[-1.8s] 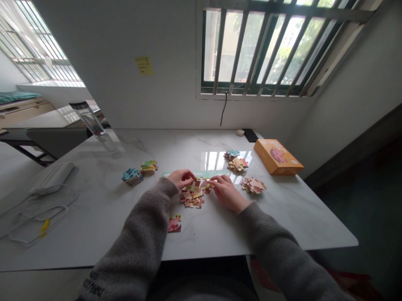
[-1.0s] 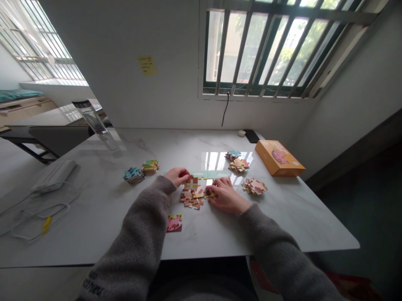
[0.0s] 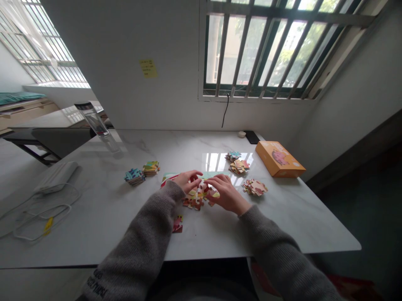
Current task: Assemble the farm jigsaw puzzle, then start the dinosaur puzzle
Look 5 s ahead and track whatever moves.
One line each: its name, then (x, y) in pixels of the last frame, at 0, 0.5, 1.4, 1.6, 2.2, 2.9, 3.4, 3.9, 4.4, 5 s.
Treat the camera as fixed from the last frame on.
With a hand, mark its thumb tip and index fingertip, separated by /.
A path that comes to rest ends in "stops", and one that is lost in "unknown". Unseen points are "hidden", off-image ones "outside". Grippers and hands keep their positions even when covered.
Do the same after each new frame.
cow pattern puzzle piece with green edge: (203, 185) (205, 183) (213, 183) (218, 187) (222, 195) (227, 193) stops
left hand: (201, 180)/(203, 176) (205, 181)/(203, 175) (212, 182)/(204, 179) (217, 185)/(208, 182) (219, 205)/(218, 193) (227, 201)/(224, 191) (228, 199)/(228, 192) (206, 190)/(210, 188) (205, 201)/(209, 193) (189, 198)/(197, 188)
right hand: (207, 195)/(202, 183) (224, 196)/(215, 190) (226, 185)/(222, 173) (220, 194)/(216, 182) (229, 204)/(226, 199) (235, 199)/(229, 192) stops

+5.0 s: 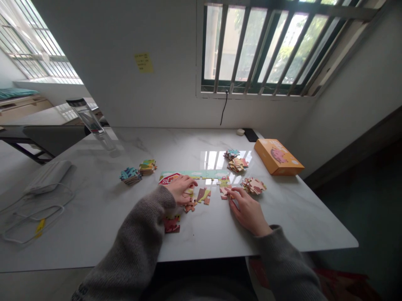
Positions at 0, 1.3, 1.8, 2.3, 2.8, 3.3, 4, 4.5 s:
brown and green puzzle piece: (203, 196) (203, 196) (203, 196) (203, 196) (203, 196) (208, 198) (219, 202) (218, 198)
yellow fence corner puzzle piece: hidden (196, 189) (220, 200) (219, 212) stops
left hand: (187, 197)/(195, 187) (194, 193)/(198, 187) (217, 208)/(217, 206) (218, 212)/(217, 205) (199, 198)/(202, 191) (202, 205)/(204, 194) (211, 201)/(221, 188) (213, 206)/(212, 192)
right hand: (232, 200)/(227, 192) (232, 199)/(227, 193) (224, 211)/(222, 193) (227, 217)/(223, 212) (226, 218)/(222, 213) (228, 217)/(221, 208) (227, 205)/(224, 207) (234, 198)/(231, 191)

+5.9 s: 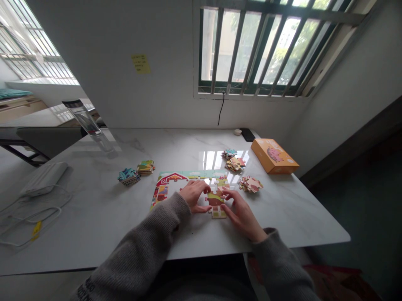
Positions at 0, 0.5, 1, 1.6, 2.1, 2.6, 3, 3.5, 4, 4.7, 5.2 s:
brown and green puzzle piece: (215, 199) (220, 208) (220, 210) (207, 190) stops
pink cow pattern puzzle piece: hidden hidden hidden hidden (187, 196) (186, 194) (209, 196) (210, 189) (218, 199) (226, 202) (227, 203)
left hand: (210, 207)/(209, 194) (211, 212)/(218, 196) (213, 215)/(217, 199) (202, 195)/(199, 183) (183, 193)/(186, 189) (180, 197)/(180, 194) (201, 204)/(202, 201) (205, 195)/(204, 191) (211, 205)/(211, 200) (216, 223)/(220, 203) (220, 215)/(227, 202)
right hand: (223, 205)/(222, 193) (224, 204)/(223, 188) (225, 203)/(225, 186) (223, 205)/(218, 202) (222, 205)/(217, 203) (222, 205)/(217, 202) (224, 204)/(219, 197) (221, 218)/(218, 208) (227, 209)/(225, 200) (234, 207)/(229, 201) (234, 209)/(230, 204)

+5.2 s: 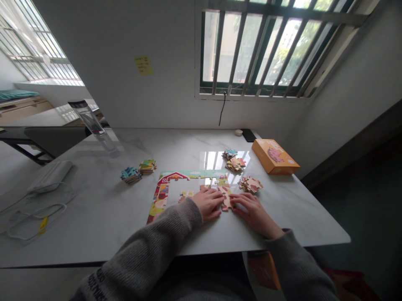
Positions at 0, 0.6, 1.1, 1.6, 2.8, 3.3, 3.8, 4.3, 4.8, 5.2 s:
yellow fence corner puzzle piece: (211, 214) (211, 214) (211, 214) (225, 219) stops
yellow and brown fence puzzle piece: hidden hidden hidden (187, 197) (187, 197) (187, 197) (187, 197) (188, 199) (193, 182) (192, 191)
left hand: (220, 214)/(226, 202) (217, 210)/(222, 201) (207, 220)/(213, 205) (221, 225)/(226, 213) (226, 225)/(230, 215) (182, 209)/(187, 207) (176, 210)/(181, 209) (180, 196)/(185, 195) (188, 182)/(189, 178) (185, 188)/(189, 183)
right hand: (234, 209)/(229, 203) (234, 209)/(228, 203) (235, 208)/(229, 201) (239, 209)/(232, 204) (234, 223)/(229, 212) (236, 213)/(231, 206) (196, 199)/(193, 191) (189, 199)/(192, 193) (200, 178)/(200, 179) (206, 198)/(207, 187)

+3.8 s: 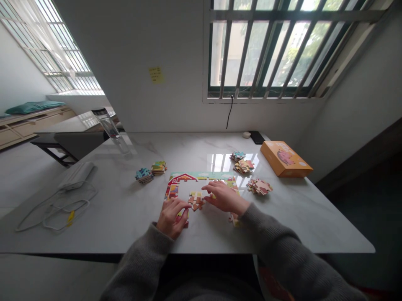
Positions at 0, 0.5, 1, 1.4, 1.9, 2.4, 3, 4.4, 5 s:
brown and green puzzle piece: (215, 193) (215, 193) (215, 193) (214, 193) (214, 195) (211, 193) (207, 190) hidden hidden
yellow and brown fence puzzle piece: (196, 198) (197, 199) (202, 183) (201, 192) (201, 196) hidden hidden (201, 193) (203, 188)
left hand: (186, 209)/(191, 208) (191, 196)/(195, 195) (197, 183)/(198, 179) (194, 189)/(198, 184) (195, 191)/(198, 188) (205, 201)/(207, 186) (203, 198)/(206, 184) (200, 189)/(200, 189) (199, 188)/(196, 191)
right hand: (205, 200)/(202, 192) (199, 200)/(201, 194) (209, 179)/(209, 181) (215, 199)/(215, 189) (213, 204)/(211, 188) (210, 183)/(216, 186) (219, 176)/(218, 178) (206, 191)/(207, 195) (206, 188)/(208, 191)

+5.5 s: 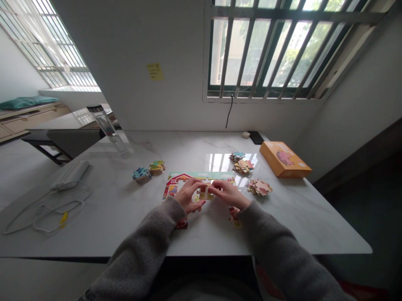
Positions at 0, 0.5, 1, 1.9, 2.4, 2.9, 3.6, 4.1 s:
yellow and brown fence puzzle piece: (204, 192) (208, 190) (219, 216) (223, 221) stops
yellow and brown fence puzzle piece: hidden hidden hidden hidden (198, 202) (199, 197) (204, 194) (205, 200)
left hand: (203, 199)/(207, 185) (204, 199)/(205, 188) (219, 221)/(222, 209) (214, 214)/(216, 208) (198, 208)/(200, 191) (199, 192)/(197, 193) (204, 202)/(203, 186) (203, 205)/(206, 196)
right hand: (208, 187)/(213, 194) (214, 184)/(212, 187) (233, 205)/(226, 205) (232, 211)/(226, 210) (233, 210)/(226, 211) (234, 208)/(227, 206) (211, 189)/(209, 187) (208, 193)/(210, 190)

